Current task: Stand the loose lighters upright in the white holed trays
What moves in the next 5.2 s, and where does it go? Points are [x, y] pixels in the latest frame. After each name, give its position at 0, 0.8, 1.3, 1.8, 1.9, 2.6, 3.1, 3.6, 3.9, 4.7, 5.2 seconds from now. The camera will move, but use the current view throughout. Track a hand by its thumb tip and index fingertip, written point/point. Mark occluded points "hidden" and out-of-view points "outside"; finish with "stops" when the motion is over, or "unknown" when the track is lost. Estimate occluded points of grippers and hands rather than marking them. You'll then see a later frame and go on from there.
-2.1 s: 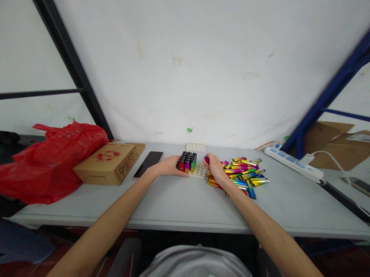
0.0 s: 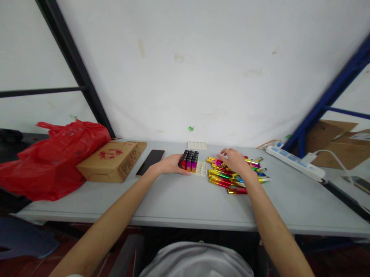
red and gold lighter: [223, 157] [217, 149] [213, 149] [213, 156] [212, 156] [204, 156] [201, 158] stops
red and gold lighter: hidden hidden hidden hidden hidden hidden hidden hidden [229, 177] [223, 159] [213, 150]
right hand: [218, 155]/[220, 155] [217, 151]/[218, 150] [210, 146]/[209, 150] [207, 153]/[213, 162] [206, 154]/[212, 162] [202, 155]/[205, 161] [202, 160]/[203, 160] [225, 175]/[223, 174] [225, 182]/[222, 175] [225, 160]/[224, 160] [212, 139]/[210, 144]

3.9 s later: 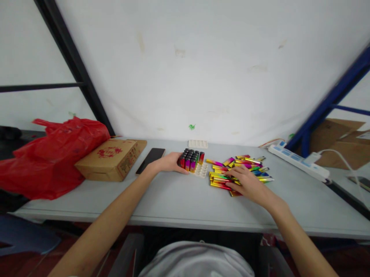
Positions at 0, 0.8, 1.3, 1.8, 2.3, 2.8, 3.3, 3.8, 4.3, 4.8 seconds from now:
red and gold lighter: [230, 177] [225, 158] [214, 149] [212, 156] [211, 157] [210, 154] [203, 160] [201, 160] stops
green and gold lighter: hidden hidden hidden hidden hidden hidden hidden hidden [223, 160] [225, 150]
right hand: [227, 182]/[223, 175] [227, 159]/[225, 159] [214, 138]/[211, 142] [206, 151]/[212, 162] [203, 153]/[209, 163] [205, 151]/[207, 159] [202, 158]/[205, 162] [201, 162]/[205, 165] [216, 162]/[218, 161] [220, 148]/[218, 147]

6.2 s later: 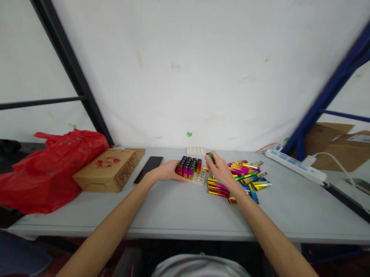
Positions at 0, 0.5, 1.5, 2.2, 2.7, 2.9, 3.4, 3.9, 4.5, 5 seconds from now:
green and gold lighter: [210, 158] [200, 170] [198, 168] [198, 168] [198, 168] [198, 168] [198, 168] [198, 168] hidden hidden
purple and gold lighter: hidden hidden [210, 168] [217, 155] [211, 161] [211, 164] [211, 164] [206, 164] [200, 170] [199, 169]
right hand: [205, 157]/[207, 164] [198, 168]/[203, 173] [211, 169]/[213, 169] [218, 148]/[218, 152] [205, 157]/[211, 168] [204, 161]/[209, 170] [203, 160]/[210, 170] [201, 163]/[205, 169] [197, 167]/[204, 173] [196, 168]/[202, 171]

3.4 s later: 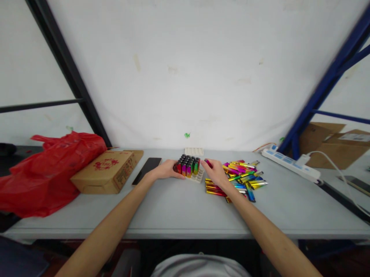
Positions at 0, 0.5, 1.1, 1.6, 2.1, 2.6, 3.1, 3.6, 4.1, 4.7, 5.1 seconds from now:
purple and gold lighter: [208, 164] [204, 164] [198, 170] stops
purple and gold lighter: hidden hidden hidden hidden hidden [230, 164] [222, 164] [211, 160] [206, 160] [205, 166] [204, 163]
right hand: [201, 160]/[208, 170] [199, 163]/[203, 169] [195, 167]/[202, 173] [194, 168]/[200, 171] [193, 170]/[201, 173] [227, 167]/[228, 166] [220, 165]/[220, 162] [207, 155]/[210, 162] [201, 157]/[203, 164] [198, 163]/[204, 172] [199, 162]/[201, 167]

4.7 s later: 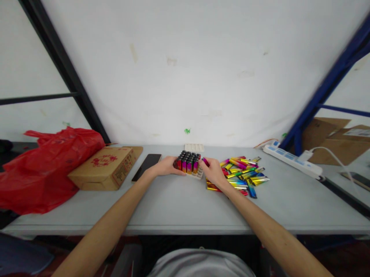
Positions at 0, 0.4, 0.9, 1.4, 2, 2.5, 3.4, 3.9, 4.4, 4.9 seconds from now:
purple and gold lighter: [206, 162] [205, 159] [197, 169] stops
red and gold lighter: hidden hidden hidden hidden [238, 194] [238, 172] [209, 158] [208, 155] [205, 160] [202, 162]
right hand: [199, 160]/[205, 169] [199, 159]/[202, 164] [194, 168]/[202, 174] [192, 172]/[201, 176] [236, 187]/[235, 187] [239, 177]/[236, 174] [202, 153]/[209, 164] [204, 154]/[205, 160] [203, 158]/[205, 163] [209, 161]/[208, 159]

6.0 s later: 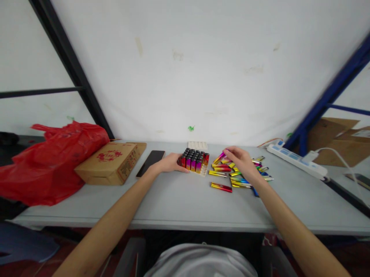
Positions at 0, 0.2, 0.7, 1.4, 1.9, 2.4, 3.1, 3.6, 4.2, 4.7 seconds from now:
purple and gold lighter: [219, 158] [221, 148] [216, 158] [214, 154] [208, 160] stops
shiny gold lighter: [218, 174] [218, 174] [218, 174] [218, 174] [218, 174] [218, 174] [220, 167] [223, 150] [217, 160] [216, 162]
right hand: [224, 151]/[223, 153] [222, 137]/[222, 139] [214, 148]/[216, 162] [213, 151]/[210, 156] [208, 158]/[210, 161] [209, 156]/[215, 162] [223, 172]/[222, 171] [222, 139]/[220, 142] [214, 150]/[218, 162] [214, 151]/[217, 164]

